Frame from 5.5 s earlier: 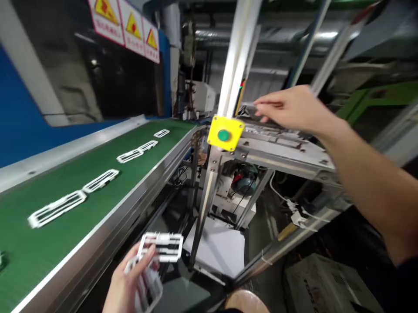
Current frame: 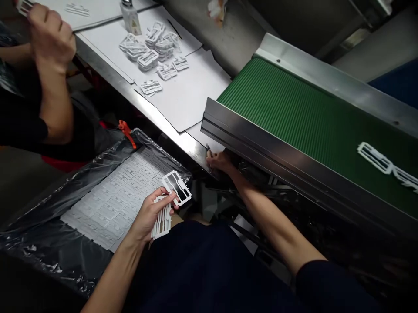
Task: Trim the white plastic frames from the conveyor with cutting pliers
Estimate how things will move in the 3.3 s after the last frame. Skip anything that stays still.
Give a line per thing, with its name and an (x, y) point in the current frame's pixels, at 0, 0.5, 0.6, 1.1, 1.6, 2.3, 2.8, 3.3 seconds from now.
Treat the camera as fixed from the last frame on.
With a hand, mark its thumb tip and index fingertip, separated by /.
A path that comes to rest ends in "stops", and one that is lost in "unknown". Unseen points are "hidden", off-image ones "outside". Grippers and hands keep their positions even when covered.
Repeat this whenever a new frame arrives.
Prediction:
cutting pliers with tan handles: (209, 152) (251, 200) (261, 205) (278, 226) (279, 231) (255, 234) (268, 261) (271, 258)
stack of white plastic frames: (161, 218) (201, 217) (210, 222) (222, 213) (227, 202) (243, 221) (242, 234) (244, 234)
white plastic frame: (177, 188) (203, 190) (209, 193) (221, 205) (223, 208) (217, 231) (210, 254) (210, 255)
left hand: (176, 194)/(174, 196) (220, 199)/(213, 199) (229, 203)/(221, 204) (246, 200)/(239, 200) (254, 201)/(245, 202) (262, 225)/(255, 228) (258, 243)/(245, 247) (255, 243)/(246, 246)
right hand: (208, 161)/(210, 161) (238, 209)/(238, 207) (244, 213)/(245, 211) (258, 230)/(262, 230) (262, 233)/(262, 234) (245, 244)/(244, 240) (278, 276)/(269, 257) (285, 274)/(272, 253)

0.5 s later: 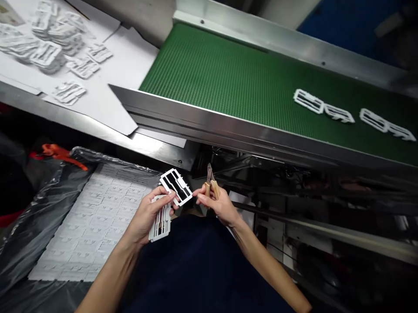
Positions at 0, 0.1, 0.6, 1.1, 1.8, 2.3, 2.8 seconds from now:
cutting pliers with tan handles: (211, 183) (220, 184) (240, 197) (243, 201) (226, 212) (239, 232) (238, 229)
stack of white plastic frames: (160, 221) (171, 221) (181, 208) (182, 195) (201, 208) (205, 221) (206, 220)
white plastic frame: (176, 187) (183, 188) (199, 194) (201, 196) (201, 220) (196, 245) (197, 246)
left hand: (178, 194)/(173, 196) (188, 195)/(182, 198) (203, 185)/(201, 187) (210, 184)/(206, 187) (222, 204)/(218, 209) (223, 222)/(213, 230) (219, 223)/(212, 230)
right hand: (200, 196)/(202, 193) (205, 198)/(208, 195) (224, 208)/(228, 206) (228, 209)/(230, 210) (218, 225)/(218, 221) (251, 241)/(241, 228) (253, 238)/(241, 224)

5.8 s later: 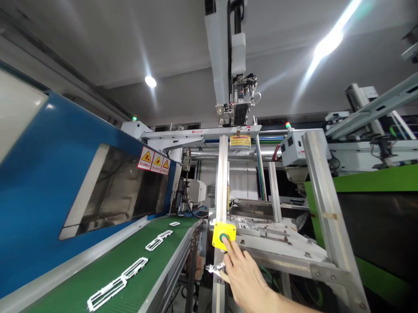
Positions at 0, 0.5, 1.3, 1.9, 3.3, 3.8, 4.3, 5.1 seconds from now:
cutting pliers with tan handles: (218, 270) outside hidden hidden hidden outside outside hidden
white plastic frame: (107, 293) (107, 293) (107, 293) (107, 293) (107, 293) (107, 293) outside hidden
right hand: (233, 282)/(222, 262) outside unknown

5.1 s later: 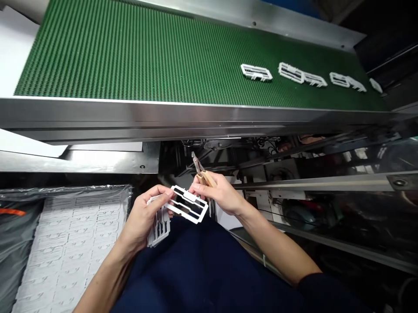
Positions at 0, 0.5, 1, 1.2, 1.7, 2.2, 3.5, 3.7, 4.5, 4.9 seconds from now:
cutting pliers with tan handles: (202, 172) (199, 181) (202, 191) (199, 201) (209, 222) (209, 224) (215, 207) (214, 208) (216, 199) (210, 195)
stack of white plastic frames: (159, 224) (164, 221) (162, 206) (163, 213) (167, 226) (172, 227) (179, 233) (178, 233) (174, 235) (173, 221)
white plastic frame: (187, 204) (192, 208) (190, 217) (188, 229) (190, 248) (193, 250) (183, 229) (182, 229) (179, 229) (194, 205)
left hand: (175, 191)/(173, 198) (182, 194)/(180, 200) (181, 199)/(176, 208) (183, 209)/(181, 217) (188, 222)/(182, 234) (191, 222)/(187, 235) (185, 204)/(199, 207) (185, 206)/(198, 208) (180, 204)/(193, 201) (189, 190)/(188, 193)
right hand: (194, 187)/(197, 188) (196, 201)/(201, 193) (194, 213)/(201, 202) (192, 226)/(195, 213) (221, 224)/(220, 221) (230, 224)/(225, 222) (218, 211)/(221, 207) (218, 211)/(221, 208) (212, 203)/(223, 209) (200, 210)/(206, 207)

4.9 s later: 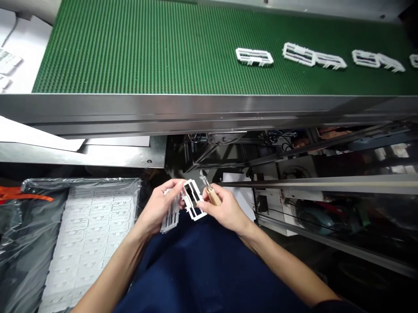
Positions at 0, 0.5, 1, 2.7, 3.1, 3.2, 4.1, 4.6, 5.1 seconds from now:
cutting pliers with tan handles: (209, 190) (217, 183) (217, 185) (263, 20) (255, 90) (210, 170) (206, 167) (208, 174) (210, 178)
stack of white plastic frames: (170, 213) (167, 211) (166, 206) hidden (164, 190) (157, 201) (157, 188) (167, 197) (164, 198)
white plastic frame: (255, 57) (255, 57) (255, 57) (250, 44) (221, 131) (198, 189) (187, 191) stops
left hand: (187, 184)/(187, 187) (183, 185)/(182, 186) (174, 177)/(177, 183) unknown
right hand: (198, 204)/(204, 202) (209, 197)/(211, 198) (204, 203)/(209, 197) (257, 55)/(266, 36) (255, 133)/(253, 95) (229, 194)/(221, 167) (195, 184)/(201, 180) (196, 184)/(201, 182) (199, 188)/(204, 187)

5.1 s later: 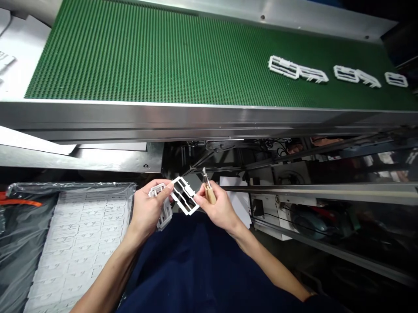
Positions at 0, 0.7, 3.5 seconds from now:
cutting pliers with tan handles: (208, 187) (208, 192) (143, 162)
stack of white plastic frames: (162, 207) (179, 190) hidden
left hand: (174, 184)/(173, 185) (186, 183)/(180, 174) (102, 240)/(101, 243)
right hand: (197, 197)/(203, 196) (198, 195)/(202, 196) (138, 160)/(150, 152)

